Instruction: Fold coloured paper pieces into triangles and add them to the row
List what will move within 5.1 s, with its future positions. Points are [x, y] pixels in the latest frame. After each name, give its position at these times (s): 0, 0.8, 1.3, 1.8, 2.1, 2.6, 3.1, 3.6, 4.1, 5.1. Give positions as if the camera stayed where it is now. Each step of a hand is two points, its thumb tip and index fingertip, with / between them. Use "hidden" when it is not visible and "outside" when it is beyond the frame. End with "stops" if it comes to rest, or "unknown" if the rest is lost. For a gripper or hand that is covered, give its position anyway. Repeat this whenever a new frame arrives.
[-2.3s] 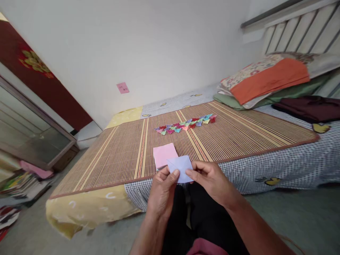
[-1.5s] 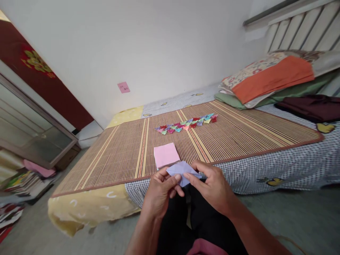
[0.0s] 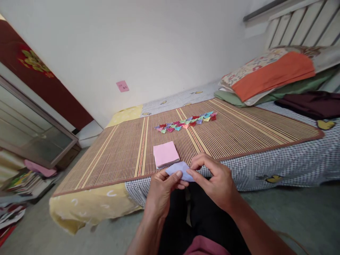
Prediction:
light blue origami paper: [181, 171] [185, 173] [187, 174] [186, 175] [187, 176] [188, 176] [190, 180] [185, 175] [179, 177] [183, 172]
left hand: [184, 171]/[184, 171] [187, 174]/[188, 175] [188, 174]/[189, 177] [187, 172]/[188, 177] [190, 174]/[189, 178] [195, 179]/[190, 181] [193, 184]/[190, 183] [179, 171]/[182, 182] [177, 177]/[176, 188] [179, 172]/[177, 174]
right hand: [191, 168]/[194, 173] [192, 168]/[194, 172] [194, 166]/[194, 168] [194, 168]/[195, 170] [195, 169]/[195, 171] [194, 167]/[196, 170] [192, 175]/[200, 182] [190, 172]/[199, 182] [185, 173]/[192, 182] [189, 167]/[193, 178]

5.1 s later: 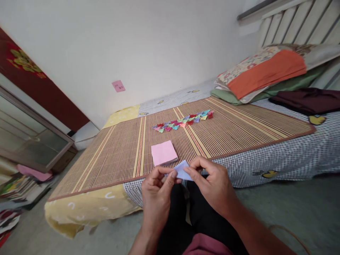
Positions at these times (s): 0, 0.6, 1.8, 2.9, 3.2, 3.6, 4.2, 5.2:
light blue origami paper: [182, 171] [181, 172] [184, 172] [177, 173] [177, 172] [175, 172] [175, 172] [182, 185]
left hand: [178, 171]/[176, 173] [177, 171]/[173, 173] [174, 172]/[174, 169] [178, 173]/[175, 180] [178, 173]/[175, 181] [176, 171]/[173, 181] [176, 171]/[173, 182] [190, 181]/[179, 191]
right hand: [187, 166]/[191, 176] [187, 166]/[193, 176] [186, 166]/[186, 171] [180, 177]/[184, 182] [180, 176]/[182, 181] [183, 171]/[182, 180] [182, 174]/[186, 182] [183, 174]/[181, 175]

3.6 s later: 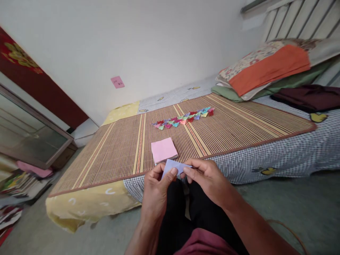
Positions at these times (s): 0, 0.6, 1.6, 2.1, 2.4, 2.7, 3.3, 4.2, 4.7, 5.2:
light blue origami paper: [175, 169] [175, 169] [182, 181] [182, 172] [181, 171] [182, 168] [179, 169] [184, 175] [183, 181] [178, 173]
left hand: [176, 168]/[174, 177] [177, 168]/[173, 179] [190, 177]/[179, 187] [186, 173]/[183, 179] [181, 169]/[184, 178] [177, 168]/[179, 174] [187, 173]/[186, 172] [179, 174]/[182, 182] [185, 179]/[177, 186] [180, 173]/[174, 176]
right hand: [183, 167]/[182, 176] [183, 170]/[187, 178] [183, 170]/[182, 171] [185, 160]/[186, 168] [185, 159]/[186, 167] [187, 156]/[188, 163] [182, 159]/[184, 166] [181, 162]/[186, 171] [178, 159]/[181, 176] [179, 165]/[179, 168]

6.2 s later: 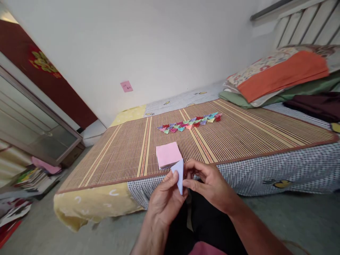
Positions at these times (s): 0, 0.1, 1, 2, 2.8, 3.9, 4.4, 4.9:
light blue origami paper: [178, 174] [179, 173] [184, 177] [185, 183] [183, 179] [185, 191] [177, 180] [174, 176]
left hand: [179, 172]/[179, 168] [180, 171]/[180, 167] [180, 171]/[184, 174] [180, 171]/[186, 177] [181, 174]/[184, 171] [184, 183]/[181, 193] [178, 174]/[174, 184] [172, 169]/[169, 180]
right hand: [182, 180]/[181, 175] [182, 180]/[182, 175] [190, 175]/[179, 173] [184, 173]/[180, 173] [185, 168]/[187, 177] [179, 175]/[184, 183] [181, 170]/[185, 182] [177, 179]/[183, 190]

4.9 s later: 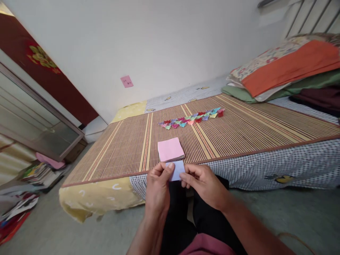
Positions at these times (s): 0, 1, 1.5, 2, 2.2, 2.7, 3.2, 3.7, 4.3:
light blue origami paper: [176, 171] [186, 172] [190, 176] [188, 168] [184, 169] [177, 173] [178, 181] [177, 184] [179, 181]
left hand: [175, 163]/[171, 174] [179, 166]/[179, 176] [183, 167]/[183, 178] [183, 166]/[185, 171] [179, 165]/[183, 170] [175, 163]/[174, 170] [179, 169]/[176, 177] [180, 172]/[176, 179] [181, 170]/[180, 177]
right hand: [179, 173]/[186, 184] [187, 163]/[187, 171] [190, 164]/[190, 173] [185, 164]/[187, 173] [182, 166]/[181, 176] [190, 172]/[180, 165] [184, 185]/[178, 186] [182, 185]/[176, 188] [181, 181]/[180, 187]

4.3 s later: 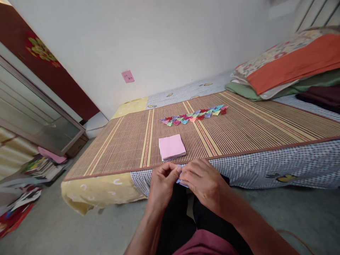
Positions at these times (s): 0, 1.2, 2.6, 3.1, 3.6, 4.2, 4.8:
light blue origami paper: [181, 178] [183, 182] [184, 186] [181, 177] [180, 177] [184, 180] [187, 177]
left hand: [183, 167]/[181, 173] [186, 171]/[182, 179] [184, 172]/[183, 184] [178, 166]/[178, 175] [177, 165]/[176, 177] [182, 168]/[182, 179] [188, 171]/[186, 180]
right hand: [183, 178]/[181, 183] [185, 174]/[188, 181] [182, 174]/[186, 177] [183, 172]/[187, 180] [187, 172]/[190, 183] [185, 171]/[182, 171] [188, 164]/[189, 170]

